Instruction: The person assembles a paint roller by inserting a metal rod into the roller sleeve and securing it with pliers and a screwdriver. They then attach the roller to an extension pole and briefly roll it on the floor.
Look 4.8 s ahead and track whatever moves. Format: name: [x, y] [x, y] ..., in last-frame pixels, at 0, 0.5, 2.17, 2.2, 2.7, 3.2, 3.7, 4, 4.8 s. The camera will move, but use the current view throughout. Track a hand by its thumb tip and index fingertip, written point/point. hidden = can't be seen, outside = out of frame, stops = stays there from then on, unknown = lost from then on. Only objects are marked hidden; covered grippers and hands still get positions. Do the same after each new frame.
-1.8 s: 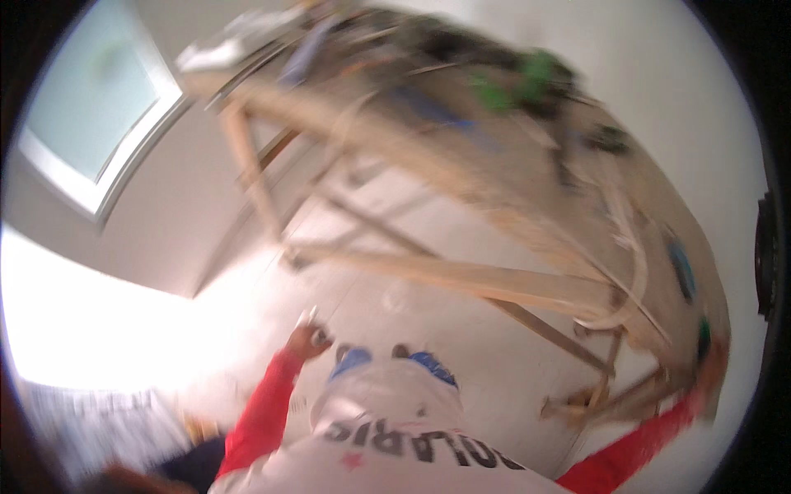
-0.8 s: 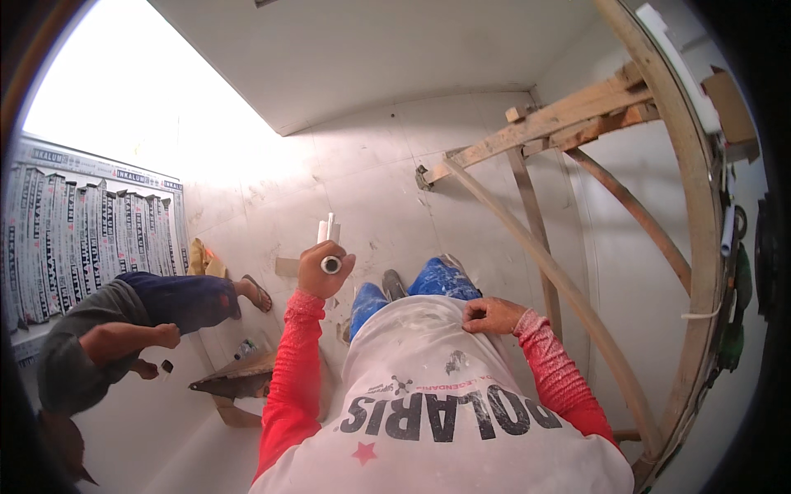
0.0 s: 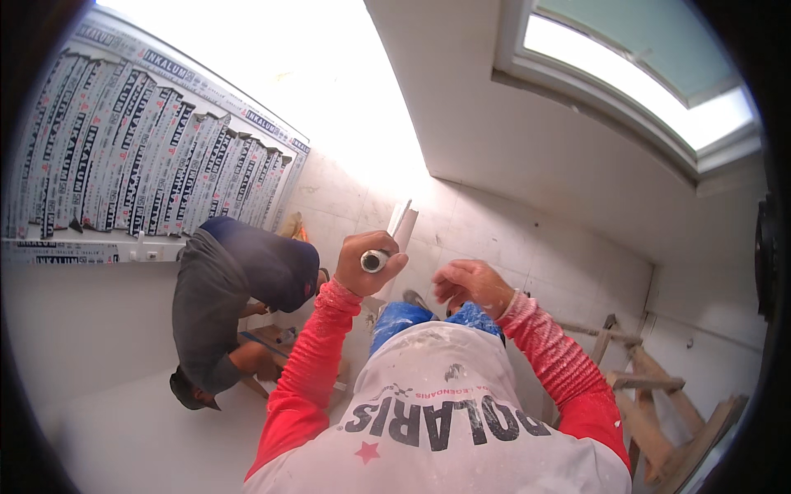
paint roller: [391, 241] [300, 160] outside outside outside outside outside [562, 14] [664, 95]
left hand: [401, 257]/[393, 256] [332, 162]/[321, 165] outside outside outside outside outside outside [588, 38]/[583, 37]
right hand: [445, 267]/[434, 282] [320, 159]/[312, 167] outside outside outside outside outside [561, 10]/[557, 8] [654, 88]/[652, 95]

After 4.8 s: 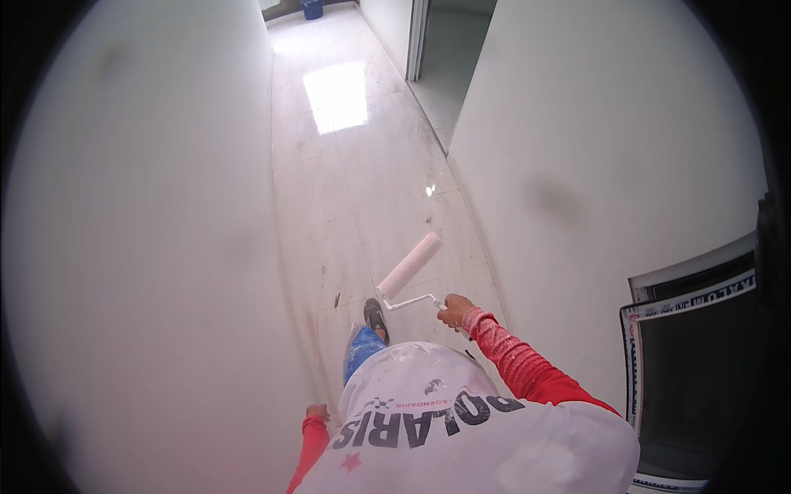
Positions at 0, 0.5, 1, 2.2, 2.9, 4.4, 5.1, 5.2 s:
paint roller: [408, 284] [388, 124] [387, 66] [456, 18] [454, 9] [508, 18] outside outside
long extension pole: hidden hidden hidden [522, 44] [522, 44] [522, 44] [522, 4] [523, 2]
left hand: [327, 406]/[327, 411] [377, 168]/[384, 191] [393, 77]/[395, 91] [452, 17]/[453, 19] [453, 9]/[454, 9] [506, 11]/[509, 13] outside outside
right hand: [438, 315]/[445, 312] [404, 163]/[412, 170] [393, 75]/[398, 82] [496, 34]/[498, 38] [511, 34]/[512, 37] [519, 43]/[522, 47] [526, 5]/[527, 8] [527, 2]/[529, 5]

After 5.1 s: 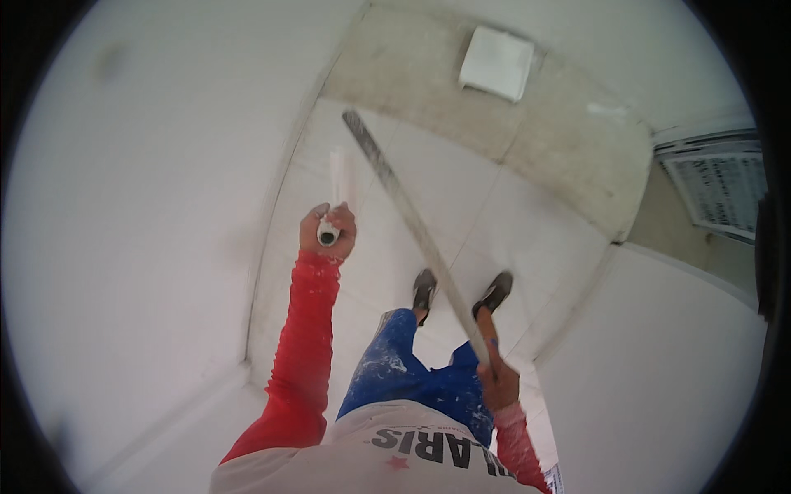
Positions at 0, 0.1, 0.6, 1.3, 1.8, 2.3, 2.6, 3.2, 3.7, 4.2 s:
paint roller: [336, 198] [325, 170] [305, 112] [245, 10] [243, 6] outside hidden [304, 94] [419, 212] [440, 322]
long extension pole: [442, 274] [442, 295] [479, 336] [467, 337] [473, 331] [456, 351] [413, 365] outside [538, 424] [477, 392]
left hand: [325, 202]/[338, 203] [315, 176]/[327, 177] [326, 105]/[328, 108] [301, 31]/[309, 40] [300, 16]/[306, 28] outside outside [336, 136]/[333, 149] [432, 267]/[446, 273] [441, 432]/[465, 402]
right hand: [478, 364]/[487, 342] [479, 395]/[492, 369] [492, 424]/[515, 407] [446, 444]/[474, 427] [444, 434]/[473, 420] [438, 490]/[463, 470] outside/[417, 480] unknown

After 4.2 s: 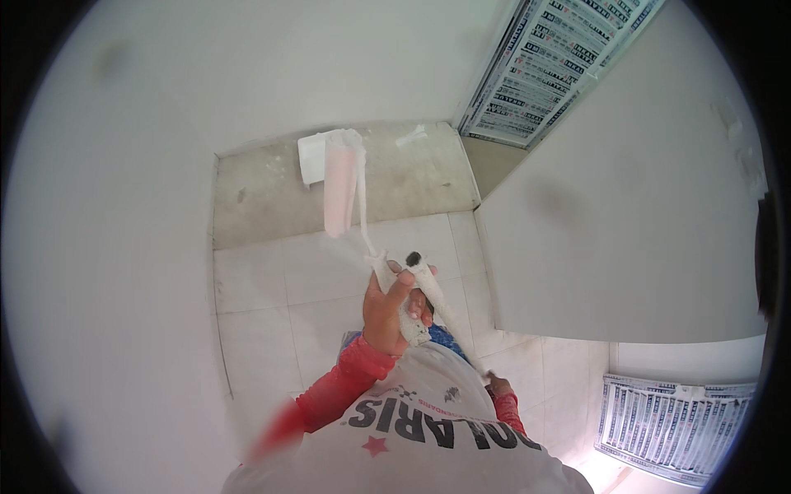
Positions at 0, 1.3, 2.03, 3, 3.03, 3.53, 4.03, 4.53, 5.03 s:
paint roller: [362, 226] [318, 216] [265, 171] [275, 138] [273, 132] [289, 125] [319, 143] [347, 192] [340, 195]
long extension pole: [450, 324] [440, 319] [418, 312] [416, 333] [415, 330] [418, 326] [405, 301] [452, 299] [452, 256]
left hand: [407, 273]/[408, 263] [348, 235]/[353, 233] [339, 217]/[329, 207] [340, 203]/[332, 186] [340, 202]/[331, 184] [348, 201]/[338, 181] [355, 197]/[348, 187] [357, 215]/[355, 218] [340, 226]/[340, 233]
right hand: [492, 367]/[488, 374] [430, 333]/[433, 316] [409, 322]/[414, 306] [415, 307]/[392, 325] [416, 303]/[390, 330] [415, 291]/[388, 324] [403, 283]/[390, 306] [451, 286]/[436, 294] [447, 236]/[438, 250]

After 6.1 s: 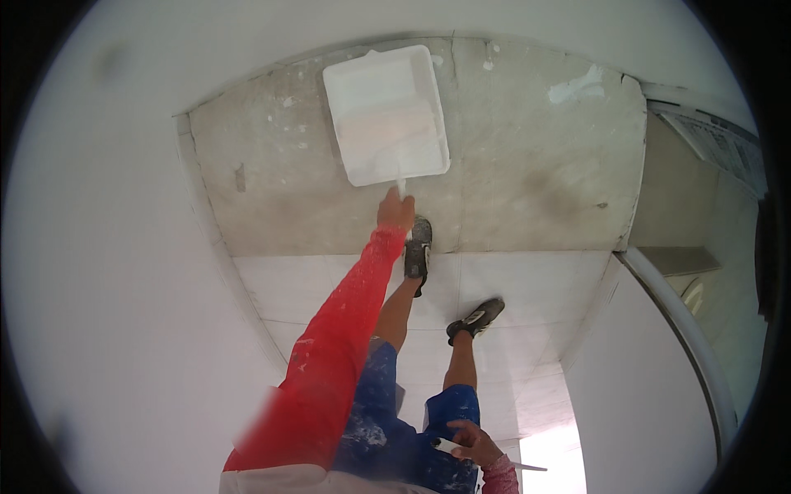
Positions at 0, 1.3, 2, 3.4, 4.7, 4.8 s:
paint roller: [393, 146] [395, 117] stops
long extension pole: [484, 458] [489, 381] outside outside outside outside
left hand: [407, 195]/[401, 195] [434, 294]/[429, 281] outside outside unknown
right hand: [448, 451]/[450, 424] [494, 379]/[480, 374] outside outside unknown

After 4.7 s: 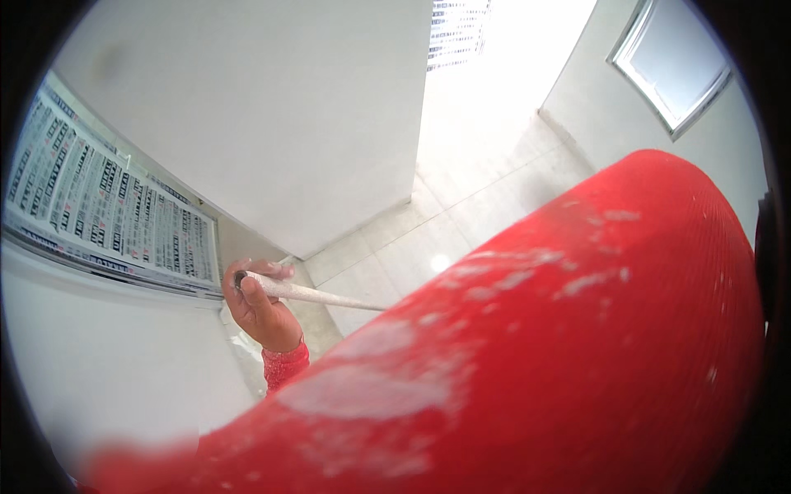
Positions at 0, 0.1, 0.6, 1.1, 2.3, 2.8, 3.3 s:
long extension pole: [309, 294] [309, 303] [344, 315] [497, 274] [576, 103] [570, 64] [535, 56]
left hand: [244, 280]/[247, 257] [243, 290]/[246, 268] [268, 289]/[277, 277] [453, 223]/[446, 216] [554, 70]/[557, 73] [554, 40]/[554, 44] [539, 16]/[530, 13]
right hand: [381, 422]/[369, 404] [393, 426]/[380, 409] [438, 433]/[420, 419] [577, 356]/[564, 339] [558, 165]/[557, 168] [554, 116]/[550, 120] [543, 101]/[542, 104]

